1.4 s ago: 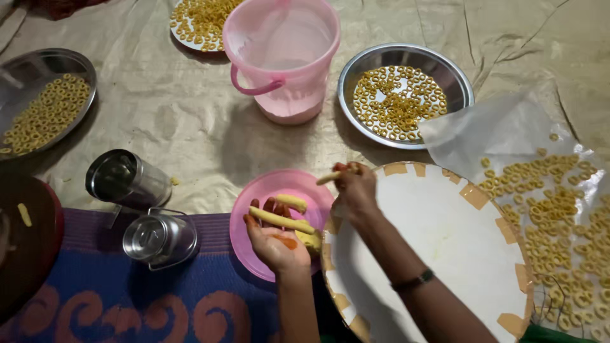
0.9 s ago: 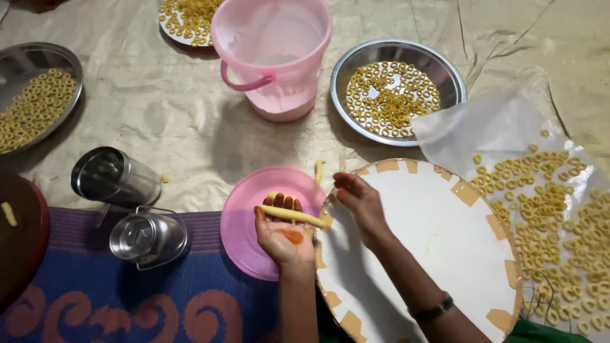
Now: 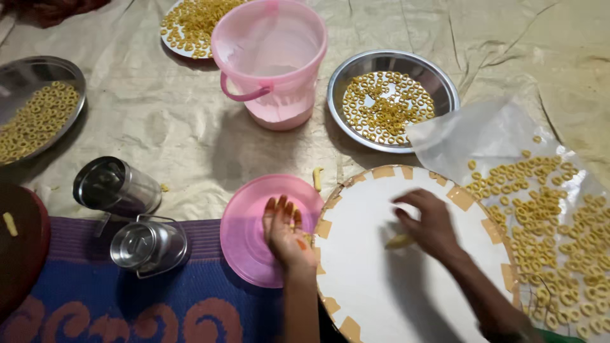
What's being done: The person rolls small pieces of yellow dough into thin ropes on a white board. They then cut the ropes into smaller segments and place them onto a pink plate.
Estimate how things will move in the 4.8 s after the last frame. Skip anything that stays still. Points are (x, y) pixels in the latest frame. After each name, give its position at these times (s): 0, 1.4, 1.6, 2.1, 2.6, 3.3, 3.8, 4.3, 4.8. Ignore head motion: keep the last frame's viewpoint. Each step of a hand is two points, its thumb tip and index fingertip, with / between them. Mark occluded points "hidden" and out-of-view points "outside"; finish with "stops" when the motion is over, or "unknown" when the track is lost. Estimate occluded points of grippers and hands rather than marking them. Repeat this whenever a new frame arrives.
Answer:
short yellow dough rope: (317, 178) (372, 193) (375, 199) (361, 204) (364, 206) (398, 218) (369, 203) (270, 221) (254, 226)
long yellow dough rope: (400, 240) (413, 233) (413, 233) (413, 233) (413, 233) (413, 233) (413, 233) (416, 238) (423, 252)
left hand: (279, 208)/(273, 196) (342, 201)/(345, 185) (362, 207)/(355, 189) (365, 203)/(363, 194) (363, 201)/(360, 198) (325, 186)/(311, 168) (367, 216)/(362, 198) (270, 228)/(259, 224) (360, 246)/(351, 228)
right hand: (396, 212)/(394, 201) (403, 190)/(391, 185) (399, 200)/(389, 188) (365, 217)/(367, 196) (372, 213)/(368, 208) (400, 221)/(391, 217) (396, 216)/(389, 199) (447, 234)/(437, 221) (384, 248)/(385, 217)

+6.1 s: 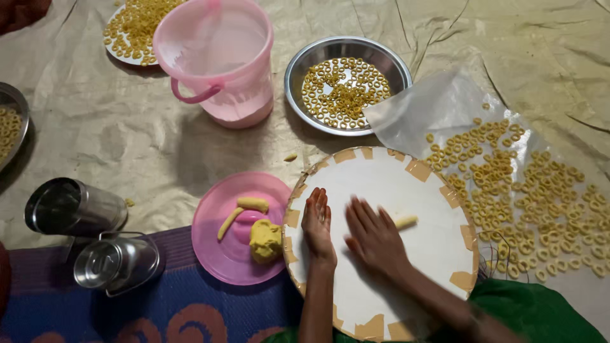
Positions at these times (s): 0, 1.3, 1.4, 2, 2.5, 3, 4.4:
long yellow dough rope: (391, 227) (379, 224) (386, 241) (372, 198) (397, 251) (376, 198) (405, 249)
right hand: (349, 240)/(351, 208) (359, 215)/(358, 187) (375, 249)/(372, 218) (353, 168)/(354, 144) (399, 273)/(394, 237) (366, 165)/(368, 142) (414, 266)/(413, 230)

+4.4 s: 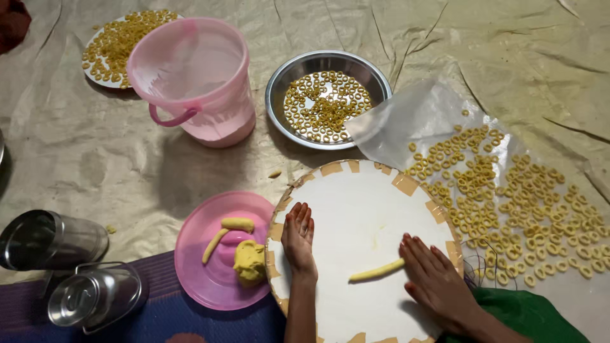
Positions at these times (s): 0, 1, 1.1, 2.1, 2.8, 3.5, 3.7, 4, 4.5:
long yellow dough rope: (393, 266) (393, 252) (390, 249) (373, 219) (379, 238) (379, 251) (364, 224) (371, 235) (369, 233)
right hand: (404, 280)/(401, 244) (374, 265)/(370, 233) (361, 254)/(358, 222) (325, 202)/(328, 174) (333, 242)/(332, 211) (329, 277)/(325, 242) (309, 213)/(306, 187) (345, 223)/(344, 193) (345, 222)/(340, 194)

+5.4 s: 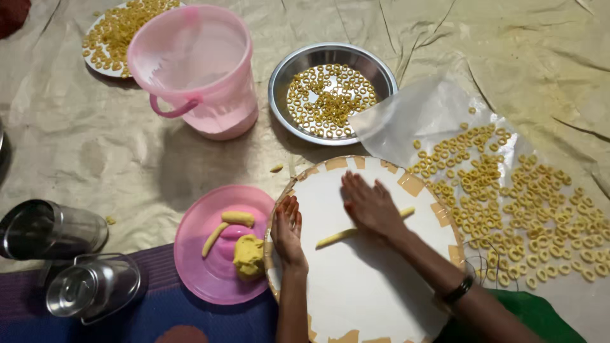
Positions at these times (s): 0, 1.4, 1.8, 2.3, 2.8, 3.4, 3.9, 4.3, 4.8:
long yellow dough rope: (366, 228) (379, 250) (374, 225) (378, 233) (377, 226) (369, 215) (376, 238) (370, 241) (359, 221)
left hand: (277, 211)/(286, 198) (275, 210)/(285, 198) (276, 209)/(286, 197) (277, 211)/(286, 197) (278, 212)/(288, 198) (278, 210)/(290, 197) (267, 212)/(282, 199) (264, 211)/(280, 200) (260, 211)/(279, 200)
right hand: (347, 203)/(344, 178) (398, 235)/(394, 203) (387, 204)/(387, 174) (394, 209)/(394, 181) (337, 227)/(340, 197) (315, 207)/(320, 177) (322, 255)/(323, 222) (314, 263)/(313, 229) (295, 221)/(297, 190)

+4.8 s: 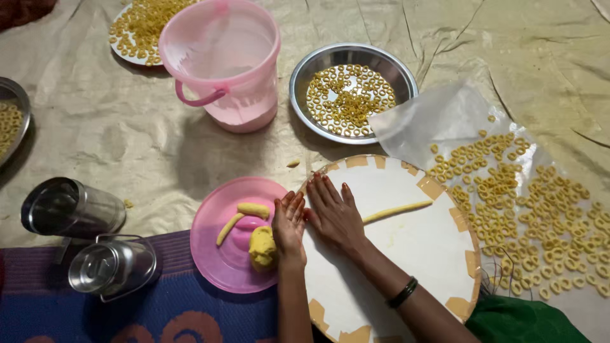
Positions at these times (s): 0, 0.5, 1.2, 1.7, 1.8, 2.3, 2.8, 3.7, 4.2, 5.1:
long yellow dough rope: (372, 217) (381, 247) (386, 259) (374, 227) (379, 242) (373, 223) (392, 257) (388, 250) (381, 236) (382, 241)
right hand: (308, 213)/(312, 183) (319, 270)/(319, 236) (382, 255)/(382, 223) (358, 203)/(358, 175) (370, 230)/(368, 201) (366, 189)/(362, 166) (408, 247)/(403, 215) (372, 242)/(372, 210) (337, 225)/(335, 196) (324, 251)/(322, 217)

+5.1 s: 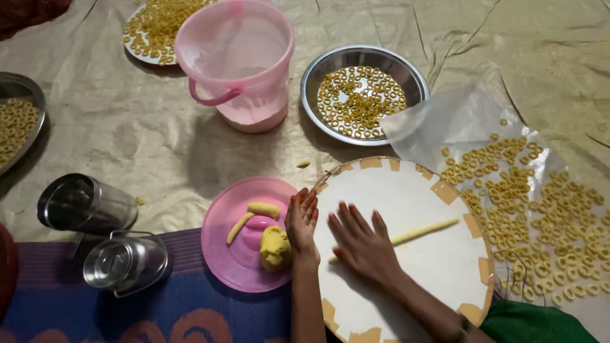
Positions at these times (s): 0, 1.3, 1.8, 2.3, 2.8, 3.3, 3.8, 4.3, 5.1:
long yellow dough rope: (394, 241) (385, 238) (382, 229) (382, 231) (357, 236) (359, 235) (354, 238) (396, 231) (391, 242)
left hand: (291, 199)/(304, 190) (271, 200)/(285, 185) (328, 195)/(327, 189) (375, 233)/(378, 226) (385, 228)/(384, 223) (354, 215)/(350, 203) (330, 207)/(322, 194) (342, 205)/(331, 190) (341, 207)/(331, 195)
right hand: (336, 250)/(334, 217) (310, 241)/(309, 210) (387, 232)/(383, 214) (390, 236)/(389, 225) (427, 190)/(424, 179) (415, 168)/(410, 159) (386, 236)/(382, 227) (371, 227)/(375, 199) (346, 226)/(353, 195)

